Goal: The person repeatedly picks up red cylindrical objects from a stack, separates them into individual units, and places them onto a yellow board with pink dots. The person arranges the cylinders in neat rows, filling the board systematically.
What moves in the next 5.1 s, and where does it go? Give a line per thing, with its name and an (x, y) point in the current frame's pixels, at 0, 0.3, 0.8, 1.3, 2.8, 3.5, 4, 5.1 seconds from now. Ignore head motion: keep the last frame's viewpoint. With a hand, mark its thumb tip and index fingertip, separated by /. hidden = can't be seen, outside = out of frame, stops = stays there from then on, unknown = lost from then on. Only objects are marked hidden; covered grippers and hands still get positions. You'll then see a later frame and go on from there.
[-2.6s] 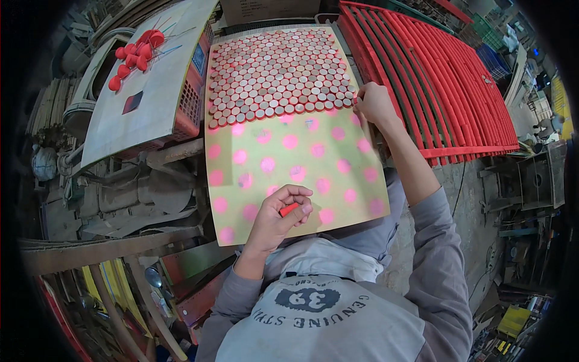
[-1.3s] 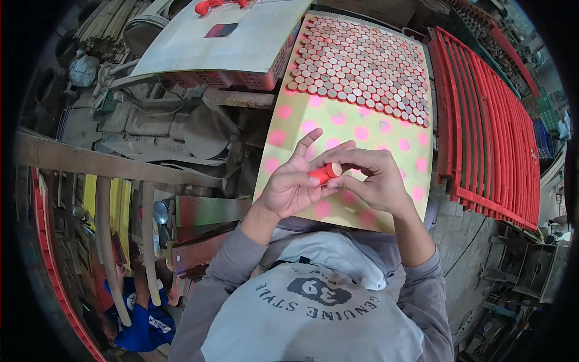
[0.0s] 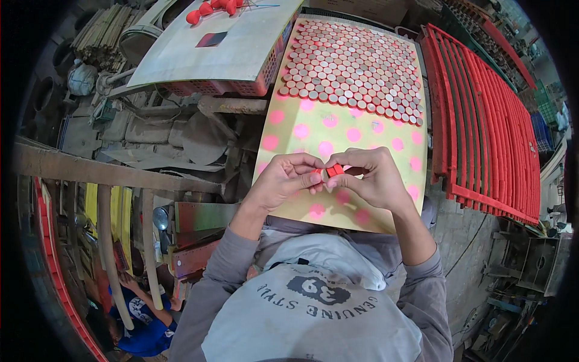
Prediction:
short stack of red cylinders: (329, 172) (321, 163) (277, 110) (286, 109) (289, 100) stops
left hand: (319, 178)/(324, 168) (314, 165)/(317, 153) (290, 113)/(285, 107) (294, 117)/(278, 93) (295, 107)/(275, 87) (302, 108)/(277, 85) (304, 109)/(278, 84) (292, 103)/(277, 88)
right hand: (329, 185)/(327, 166) (326, 175)/(320, 156) (304, 116)/(307, 105) (314, 114)/(313, 103) (311, 113)/(323, 105) (315, 114)/(328, 107) (314, 113)/(331, 106) (334, 125)/(338, 118)

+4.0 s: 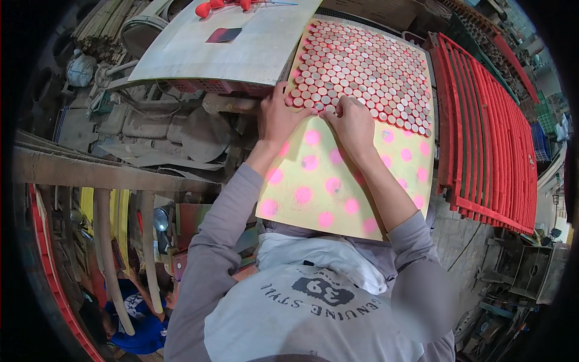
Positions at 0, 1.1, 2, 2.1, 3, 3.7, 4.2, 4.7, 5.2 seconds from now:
long stick of red cylinders: hidden hidden hidden hidden (476, 89) (480, 151) (405, 194) (386, 144) (380, 140)
short stack of red cylinders: hidden hidden hidden hidden hidden hidden (370, 186) (352, 174) (350, 155)
left hand: (314, 113)/(288, 86) (302, 106)/(287, 90) (342, 107)/(338, 78) (340, 112)/(340, 82) (297, 166)/(298, 152) (410, 205)/(427, 159) (391, 196)/(395, 166) (370, 174)/(364, 162) (364, 160)/(357, 148)
right hand: (324, 118)/(341, 111) (346, 132)/(349, 125) (469, 297)/(470, 272) (490, 246)/(489, 231) (472, 83)/(477, 91) (473, 133)/(464, 147) (399, 164)/(388, 192) (391, 126)/(385, 134) (375, 138)/(379, 134)

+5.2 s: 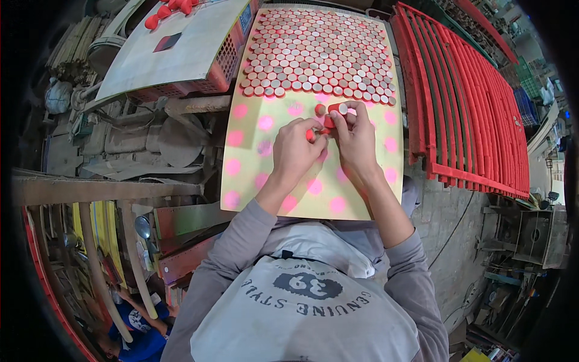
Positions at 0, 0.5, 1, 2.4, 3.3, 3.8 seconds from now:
long stick of red cylinders: (336, 114) (355, 119) stops
short stack of red cylinders: (310, 135) (300, 134) (296, 143) (294, 136) (274, 113) (280, 104)
left hand: (325, 138)/(317, 128) (312, 133)/(305, 128) (309, 146)/(307, 132) (288, 134)/(296, 129) (280, 120)/(277, 108) (283, 112)/(283, 99)
right hand: (332, 113)/(338, 109) (351, 121)/(358, 113) (353, 136)/(359, 117) (299, 141)/(296, 132) (311, 105)/(317, 99) (311, 102)/(316, 100)

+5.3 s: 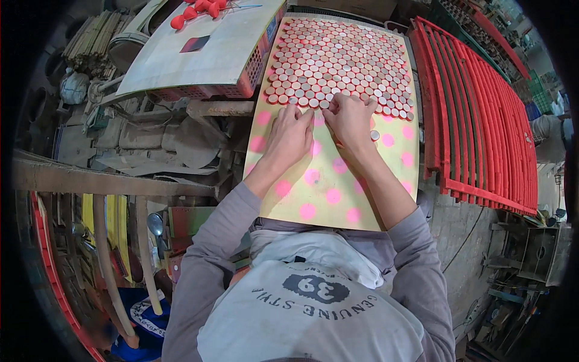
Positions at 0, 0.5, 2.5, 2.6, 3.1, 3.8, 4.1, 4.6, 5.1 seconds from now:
long stick of red cylinders: (374, 136) hidden (368, 137) (370, 134) (361, 149) (344, 160) (330, 159) (352, 136) (341, 150)
small red cylinder: (342, 144) (342, 144) (342, 144) (342, 144) (342, 144) (342, 144) (342, 144) (341, 145) (329, 150)
short stack of red cylinders: (358, 131) (358, 131) (358, 131) (358, 131) (358, 131) (358, 131) (358, 131) (281, 132) hidden
small red cylinder: hidden (319, 120) (345, 119) stops
left hand: (308, 129)/(312, 113) (317, 126)/(314, 102) (328, 141)/(323, 126) (334, 146)/(329, 129) (353, 163)/(356, 140) (337, 163)/(347, 150) (318, 156)/(324, 149) (292, 138)/(283, 128) (315, 141)/(319, 148)
right hand: (326, 111)/(334, 112) (336, 113)/(343, 111) (365, 146)/(363, 127) (367, 143)/(364, 129) (359, 159)/(359, 144) (341, 162)/(337, 161) (331, 158)/(327, 163) (348, 143)/(350, 130) (331, 158)/(333, 148)

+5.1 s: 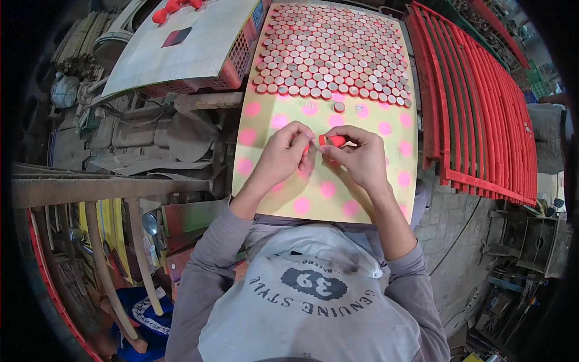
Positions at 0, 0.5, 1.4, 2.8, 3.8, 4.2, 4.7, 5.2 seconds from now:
short stack of red cylinders: hidden hidden (321, 154) (315, 153) (309, 146) (338, 152) (345, 174) (327, 121)
small red cylinder: hidden hidden hidden hidden (369, 138) (381, 137) stops
left hand: (307, 132)/(312, 139) (325, 146)/(332, 150) (324, 143)/(331, 146) (323, 145)/(337, 125) (321, 134)/(339, 122) (341, 154)/(342, 152) (343, 181)/(350, 172) (334, 129)/(331, 115)
right hand: (325, 149)/(327, 138) (332, 158)/(331, 141) (337, 148)/(335, 135) (336, 163)/(333, 147) (362, 144)/(370, 129) (351, 168)/(358, 140) (352, 184)/(357, 165) (376, 140)/(385, 130)

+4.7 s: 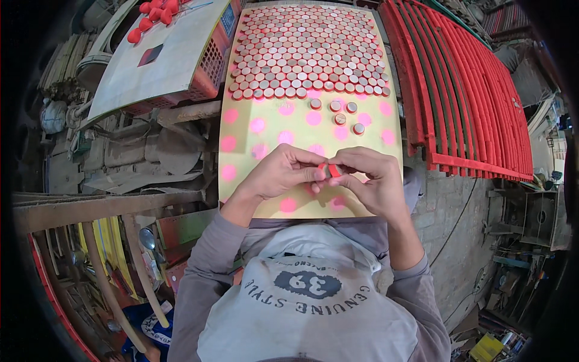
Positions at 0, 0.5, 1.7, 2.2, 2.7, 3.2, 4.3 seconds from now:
short stack of red cylinders: (328, 170) (308, 119) (291, 104) hidden hidden hidden hidden
small red cylinder: (336, 106) (336, 106) (320, 101) (312, 97) (313, 92) stops
left hand: (324, 177)/(332, 167) (313, 126)/(309, 113) (306, 110)/(294, 92) (307, 105)/(293, 93) (307, 100)/(294, 85) stops
right hand: (334, 179)/(336, 159) (358, 132)/(365, 121) (329, 112)/(332, 104) (319, 103)/(326, 97) (320, 99)/(330, 96) (322, 97)/(333, 92) (337, 100)/(342, 97)

